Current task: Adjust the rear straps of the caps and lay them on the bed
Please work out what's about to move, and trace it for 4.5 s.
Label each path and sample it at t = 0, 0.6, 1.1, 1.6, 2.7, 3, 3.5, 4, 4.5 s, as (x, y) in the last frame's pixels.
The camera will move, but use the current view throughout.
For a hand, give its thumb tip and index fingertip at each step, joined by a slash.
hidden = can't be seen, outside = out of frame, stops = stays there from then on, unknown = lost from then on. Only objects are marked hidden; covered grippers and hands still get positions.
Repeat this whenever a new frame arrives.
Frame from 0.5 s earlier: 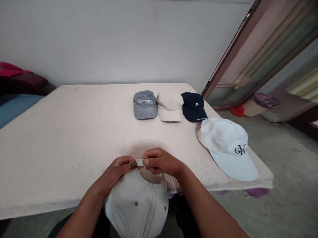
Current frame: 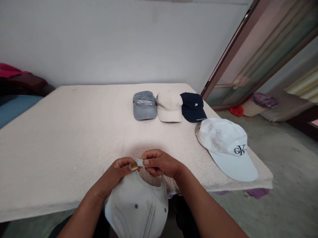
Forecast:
left hand: (135, 165)/(136, 167) (137, 165)/(136, 170) (139, 166)/(135, 172) (139, 169)/(137, 173) (138, 169)/(135, 170) (135, 170)/(134, 169) (135, 171)/(133, 169) (141, 176)/(140, 175) (130, 183)/(140, 170)
right hand: (144, 164)/(144, 166) (143, 168)/(143, 172) (143, 169)/(143, 173) (143, 171)/(144, 173) (144, 169)/(148, 172) (144, 168)/(144, 168) (145, 169)/(144, 171) (143, 172)/(146, 174) (140, 172)/(144, 173)

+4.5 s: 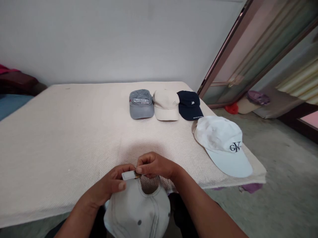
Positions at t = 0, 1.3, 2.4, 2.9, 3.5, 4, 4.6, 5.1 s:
white cap with polo player logo: (138, 217) (150, 209) (178, 165) (175, 154) (175, 144) stops
left hand: (126, 184)/(136, 170) (147, 170)/(151, 168) (157, 140)/(162, 141) (153, 139)/(155, 136) (149, 141)/(151, 140) (129, 166)/(132, 165) (108, 172)/(108, 165) (58, 133)/outside
right hand: (136, 172)/(141, 173) (145, 166)/(149, 168) (191, 126)/(188, 122) (190, 138)/(185, 129) (189, 137)/(187, 132) (182, 147)/(179, 144) (134, 158)/(133, 149) (99, 124)/(115, 72)

